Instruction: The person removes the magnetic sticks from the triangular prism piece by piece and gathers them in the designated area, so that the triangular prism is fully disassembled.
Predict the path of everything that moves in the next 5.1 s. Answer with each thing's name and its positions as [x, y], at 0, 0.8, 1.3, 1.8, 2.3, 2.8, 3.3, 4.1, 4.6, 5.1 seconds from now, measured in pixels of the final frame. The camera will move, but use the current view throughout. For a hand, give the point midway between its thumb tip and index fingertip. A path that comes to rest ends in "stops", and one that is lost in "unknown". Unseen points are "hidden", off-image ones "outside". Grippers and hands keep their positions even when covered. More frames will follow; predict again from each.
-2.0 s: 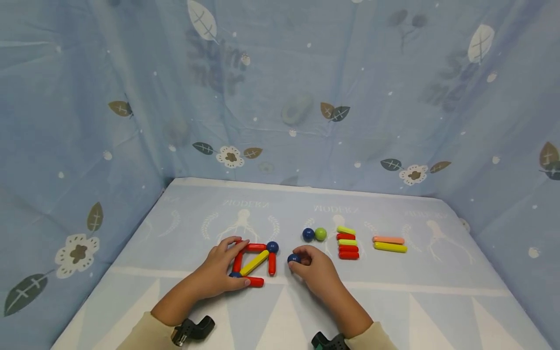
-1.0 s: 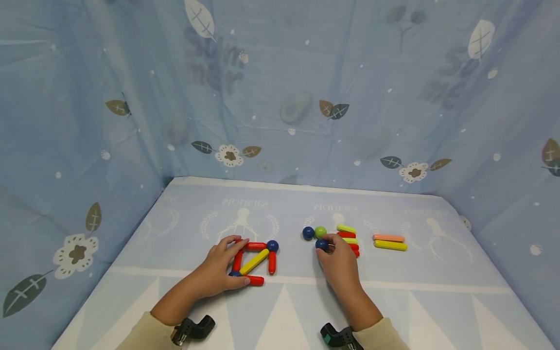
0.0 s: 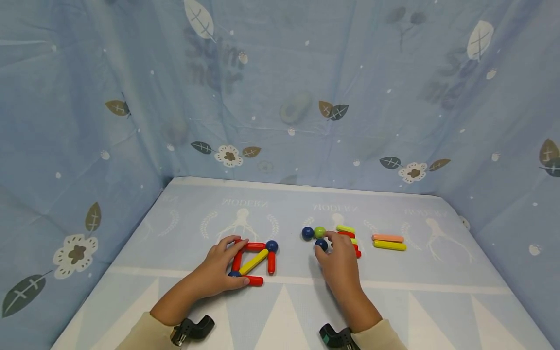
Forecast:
short red magnetic stick: [271, 263] [271, 263] [274, 261] [285, 250] [285, 252] [285, 256] [285, 256] [298, 269] [318, 277] [336, 271]
right hand: [315, 242] [269, 267] [270, 265] [280, 252] [280, 254] [280, 257] [280, 258] [294, 271] [316, 277] [336, 271]

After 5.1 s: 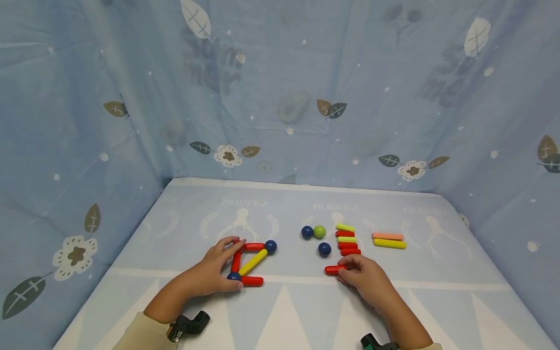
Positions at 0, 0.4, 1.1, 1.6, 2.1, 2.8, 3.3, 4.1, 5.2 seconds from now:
short red magnetic stick: [335, 270] [344, 265] [353, 259] stops
right hand: [336, 270] [345, 265] [357, 260] [358, 259] [349, 252] [271, 275] [254, 285] [249, 279] [249, 283]

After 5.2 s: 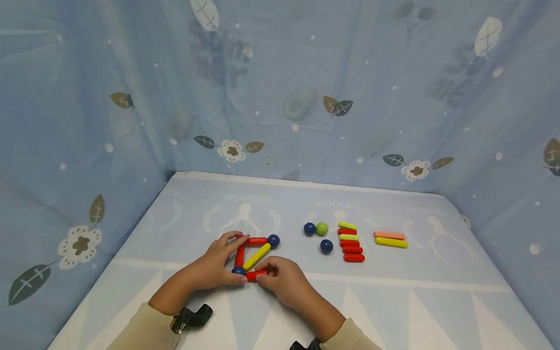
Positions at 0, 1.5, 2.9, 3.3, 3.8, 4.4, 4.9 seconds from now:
short red magnetic stick: [257, 275] [268, 262] [344, 211] [345, 217] stops
right hand: [252, 277] [264, 263] [345, 211] [346, 217] [347, 220] [335, 210] [292, 226]

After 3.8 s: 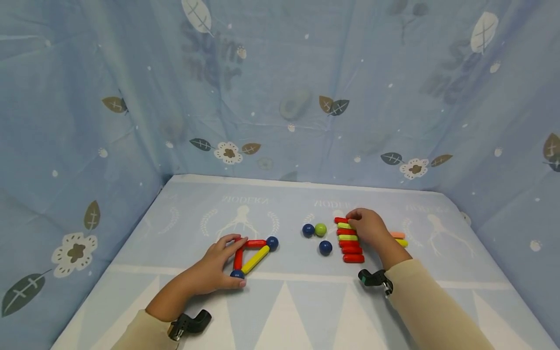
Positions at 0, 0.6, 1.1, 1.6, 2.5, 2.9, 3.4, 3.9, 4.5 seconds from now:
long yellow magnetic stick: [255, 259] [255, 259] [255, 259] [256, 259] [258, 263] [259, 265] [261, 267] [262, 270] [262, 273]
right hand: [346, 220] [333, 211] [290, 228] [265, 247] [263, 258] [263, 263] [266, 266] [265, 268] [265, 271]

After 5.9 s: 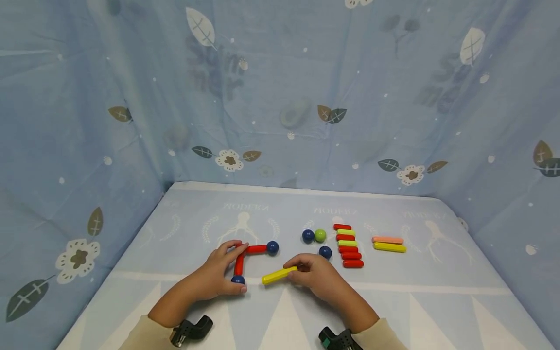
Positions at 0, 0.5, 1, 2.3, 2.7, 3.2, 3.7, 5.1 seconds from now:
long yellow magnetic stick: [280, 275] [305, 259] [335, 249] [388, 247] [393, 252] stops
right hand: [282, 273] [310, 256] [340, 244] [394, 243] [403, 251] [405, 253] [408, 251] [280, 251]

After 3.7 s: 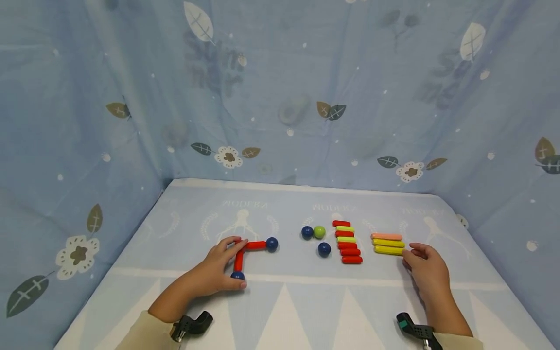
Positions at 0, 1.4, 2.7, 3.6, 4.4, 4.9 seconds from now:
dark blue magnetic ball: [272, 244] [272, 244] [271, 249] [271, 253] [285, 252] [300, 253]
right hand: [406, 248] [279, 248] [261, 251] [260, 254] [277, 251] [292, 252]

